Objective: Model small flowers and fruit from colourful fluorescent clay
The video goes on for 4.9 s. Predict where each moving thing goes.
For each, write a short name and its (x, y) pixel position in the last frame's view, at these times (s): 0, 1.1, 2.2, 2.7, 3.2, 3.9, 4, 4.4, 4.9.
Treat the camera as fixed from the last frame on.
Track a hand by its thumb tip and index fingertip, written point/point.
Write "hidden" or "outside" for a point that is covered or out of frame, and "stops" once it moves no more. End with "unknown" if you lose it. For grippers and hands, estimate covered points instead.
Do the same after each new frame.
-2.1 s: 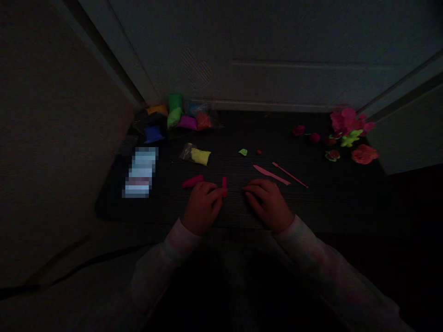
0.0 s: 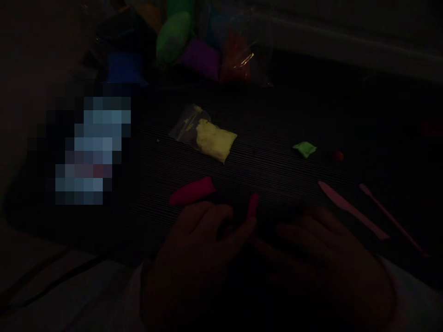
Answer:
small magenta clay piece: (253, 210) (253, 209) (253, 208) (253, 206) (250, 204) (253, 205) (253, 203) (254, 201) (256, 196)
left hand: (235, 239)/(254, 221) (230, 234)/(254, 212) (231, 234)/(255, 208) (224, 230)/(243, 206) (226, 233)/(243, 208) (228, 233)/(243, 210) (227, 234)/(243, 211) (229, 234)/(243, 215) (231, 238)/(244, 217)
right hand: (265, 268)/(249, 241) (270, 258)/(250, 233) (273, 252)/(253, 227) (270, 247)/(254, 220) (268, 246)/(255, 211) (273, 252)/(254, 221) (272, 248)/(252, 218) (271, 240)/(253, 205) (265, 228)/(256, 192)

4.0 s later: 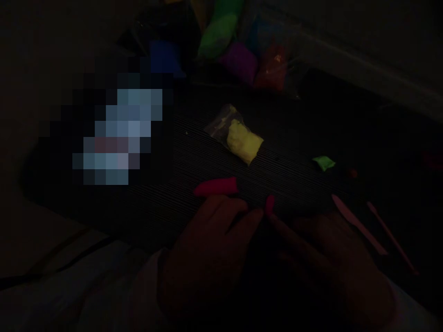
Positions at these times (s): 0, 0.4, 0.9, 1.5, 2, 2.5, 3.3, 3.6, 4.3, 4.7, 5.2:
small magenta clay piece: (270, 206) (271, 203) (273, 199) (272, 201) (271, 198) (268, 188) (272, 197) (283, 211) (334, 251) (330, 244) (326, 241)
left hand: (246, 231)/(263, 212) (250, 231)/(264, 215) (253, 235)/(264, 217) (249, 234)/(262, 220) (252, 238)/(262, 222) (251, 237)/(263, 222) (250, 237)/(263, 221) (249, 236)/(265, 217) (326, 249)/(340, 256) (313, 233)/(352, 263) (309, 221)/(322, 235)
right hand: (283, 249)/(269, 219) (282, 242)/(272, 207) (278, 230)/(273, 196) (288, 238)/(281, 204) (283, 227)/(270, 196) (275, 214)/(265, 186) (282, 220)/(274, 196) (286, 219)/(283, 207) (320, 259)/(329, 252) (316, 250)/(326, 239) (322, 247)/(336, 245)

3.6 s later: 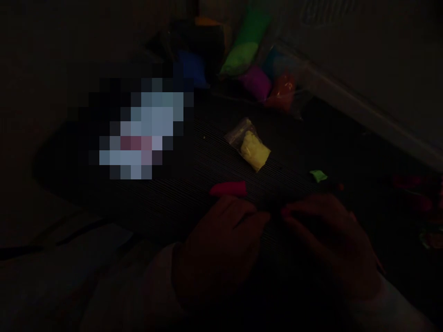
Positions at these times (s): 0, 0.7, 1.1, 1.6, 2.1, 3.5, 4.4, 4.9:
small magenta clay piece: (285, 213) (344, 253) (340, 248) (337, 246) (332, 235) (335, 230) (338, 235) (330, 226)
left hand: (258, 232)/(271, 217) (324, 242)/(334, 248) (313, 230)/(343, 252) (311, 220)/(320, 232) (309, 216)/(315, 225) (312, 218)/(323, 220) (314, 220)/(330, 225) (296, 207)/(316, 215)
right hand: (287, 220)/(286, 209) (319, 251)/(327, 244) (315, 244)/(324, 235) (320, 242)/(332, 239) (314, 235)/(324, 228) (313, 234)/(326, 214) (318, 235)/(327, 228) (321, 233)/(328, 222)

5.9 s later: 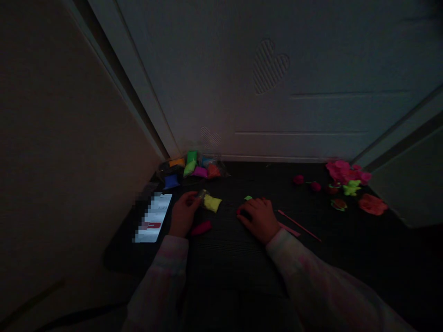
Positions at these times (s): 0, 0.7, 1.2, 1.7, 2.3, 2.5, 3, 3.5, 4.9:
left hand: (201, 198)/(197, 194) (196, 196)/(195, 188) (242, 199)/(246, 194) (243, 201)/(245, 197) (230, 189)/(230, 188) (232, 188)/(233, 187) (240, 197)/(235, 195) (250, 236)/(251, 234) (244, 235)/(250, 226)
right hand: (239, 216)/(238, 213) (249, 201)/(247, 197) (247, 203)/(246, 197) (246, 204)/(244, 195) (248, 205)/(245, 199) (251, 199)/(250, 188) (250, 200)/(248, 190) (268, 242)/(260, 233) (260, 237)/(264, 242)

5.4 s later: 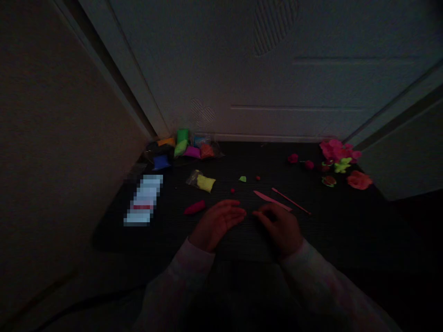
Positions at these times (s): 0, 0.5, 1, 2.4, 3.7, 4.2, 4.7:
left hand: (231, 207)/(237, 204) (197, 205)/(199, 201) stops
right hand: (255, 212)/(258, 215) (254, 220)/(253, 212) (260, 228)/(257, 211) (258, 233)/(255, 212) (259, 235)/(254, 215) (262, 228)/(256, 214) (270, 225)/(264, 210)

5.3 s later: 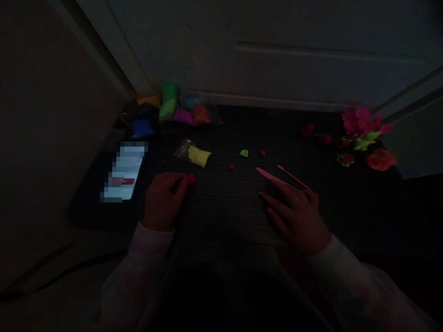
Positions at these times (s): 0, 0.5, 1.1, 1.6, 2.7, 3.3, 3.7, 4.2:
small magenta clay piece: (231, 166) (231, 166) (231, 166) (231, 166) (231, 166) (232, 163) (240, 168) (242, 170)
tiny green clay bit: (260, 194) (263, 195) (262, 195) (260, 195) (259, 195) (254, 171) (249, 172) (247, 174)
left hand: (189, 179)/(187, 177) (189, 180)/(188, 177) (207, 187)/(209, 181) (258, 195)/(259, 195) (260, 193)/(258, 198) (231, 173)/(236, 162) (245, 176)/(242, 157) (246, 177)/(245, 160)
right hand: (268, 209)/(262, 196) (270, 210)/(264, 198) (267, 201)/(264, 192) (265, 200)/(262, 195) (263, 200)/(259, 193) (256, 178)/(254, 171) (251, 177)/(249, 173) (249, 178)/(246, 174)

